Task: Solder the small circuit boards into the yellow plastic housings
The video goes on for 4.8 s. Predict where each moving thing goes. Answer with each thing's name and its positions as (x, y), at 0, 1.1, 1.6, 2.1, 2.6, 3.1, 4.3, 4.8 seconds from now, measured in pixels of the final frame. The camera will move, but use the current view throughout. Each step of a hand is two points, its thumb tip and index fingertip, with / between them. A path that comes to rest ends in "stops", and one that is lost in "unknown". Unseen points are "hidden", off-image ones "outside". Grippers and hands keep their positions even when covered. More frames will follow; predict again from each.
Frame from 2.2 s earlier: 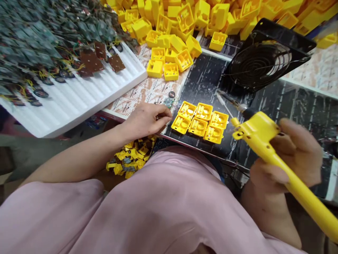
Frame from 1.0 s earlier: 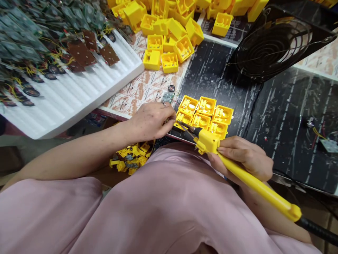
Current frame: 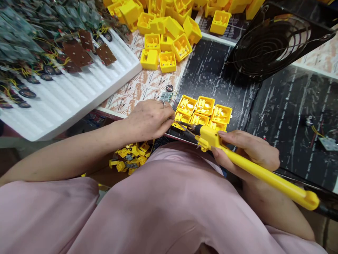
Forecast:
yellow soldering gun: (230, 155) (237, 154) (223, 160) (255, 149) (256, 144) (276, 135) (316, 156) (282, 143)
small wired circuit board: (106, 54) (106, 54) (106, 54) (106, 54) (89, 30) (202, 103) hidden hidden
left hand: (170, 118)/(168, 121) (173, 111)/(172, 116) (175, 111)/(169, 117) (177, 114)/(171, 118) (98, 19)/(89, 26) (206, 102)/(203, 96) (189, 101)/(188, 104) (191, 104)/(189, 108)
right hand: (208, 149)/(218, 134) (216, 145)/(229, 136) (199, 151)/(215, 155) (239, 145)/(260, 128) (235, 130)/(258, 117) (231, 136)/(235, 128) (298, 160)/(335, 114) (253, 136)/(281, 121)

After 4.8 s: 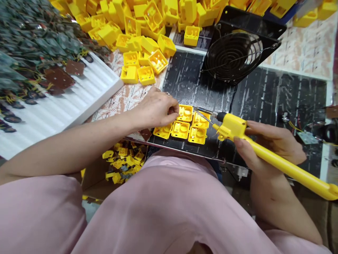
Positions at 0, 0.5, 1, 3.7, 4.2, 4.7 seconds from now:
yellow soldering gun: (251, 145) (235, 145) (248, 142) hidden (244, 141) (251, 138)
left hand: (173, 112)/(173, 116) (172, 113)/(170, 115) (173, 113)/(170, 115) (181, 106)/(181, 107) (103, 45)/(105, 54) (186, 96)/(180, 106)
right hand: (228, 139)/(246, 124) (207, 140)/(220, 142) (223, 140)/(235, 139) unknown

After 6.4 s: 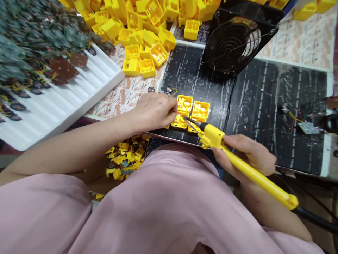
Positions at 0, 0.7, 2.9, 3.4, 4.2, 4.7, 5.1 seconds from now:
yellow soldering gun: (230, 154) (232, 153) hidden (245, 129) (250, 126) (281, 127) (297, 140)
small green wired circuit board: hidden hidden hidden hidden (219, 116) (237, 111) (183, 113)
left hand: (171, 111)/(169, 112) (173, 112)/(169, 115) (174, 120)/(171, 123) (108, 32)/(97, 24) (216, 107)/(215, 109) (241, 104)/(241, 102) (204, 99)/(204, 101)
right hand: (212, 146)/(222, 141) (210, 145)/(223, 151) unknown

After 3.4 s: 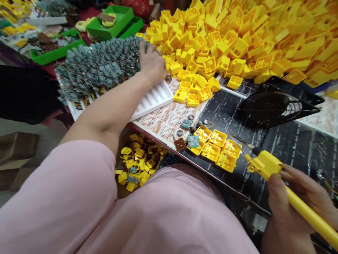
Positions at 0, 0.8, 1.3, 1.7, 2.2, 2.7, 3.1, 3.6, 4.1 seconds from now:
yellow soldering gun: (280, 183) (296, 187) (331, 201) outside (311, 206) (284, 199) (300, 203) (289, 195) (305, 202)
small green wired circuit board: hidden (256, 163) (274, 164) (218, 147) (209, 146) stops
left hand: (175, 72)/(169, 65) (258, 155)/(255, 156) (292, 167)/(284, 160) (246, 144)/(241, 143) (222, 137)/(219, 137) stops
right hand: (265, 172)/(283, 168) (253, 166)/(270, 170) (285, 167)/(305, 179) (303, 198)/(310, 190) (283, 187)/(310, 180) (255, 179)/(272, 189) (268, 182)/(283, 192) (261, 177)/(276, 188) (270, 181)/(285, 181)

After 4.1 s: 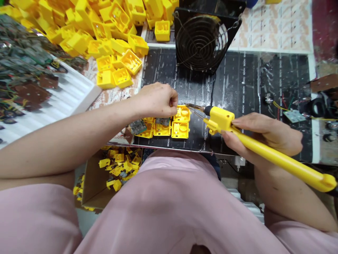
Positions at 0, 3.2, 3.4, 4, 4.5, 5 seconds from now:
yellow soldering gun: (243, 139) (243, 134) (220, 139) (224, 155) (301, 173) (247, 168)
small green wired circuit board: (163, 122) (149, 124) hidden hidden hidden hidden
small green wired circuit board: hidden (118, 81) (193, 127) (194, 146) hidden hidden
left hand: (170, 109)/(170, 111) (121, 82)/(123, 84) (185, 127)/(189, 121) (208, 130)/(205, 124) (167, 119)/(168, 121) (169, 120)/(169, 124)
right hand: (216, 133)/(223, 127) (219, 131)/(237, 94) (186, 138)/(197, 134) (189, 146)/(206, 145) (297, 182)/(318, 130) (223, 155)/(242, 146)

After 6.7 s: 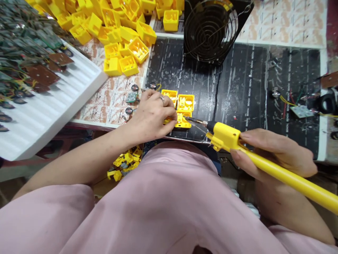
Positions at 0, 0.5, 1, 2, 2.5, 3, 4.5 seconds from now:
yellow soldering gun: (248, 155) (236, 156) (243, 149) (256, 136) (245, 129) (252, 125) (254, 137)
left hand: (175, 116)/(171, 121) (175, 117)/(170, 122) (175, 117)/(169, 122) (175, 99)/(175, 103) (176, 103)/(173, 107) (177, 103)/(174, 107) (103, 151)/(107, 154)
right hand: (224, 145)/(230, 139) (211, 149)/(223, 155) unknown

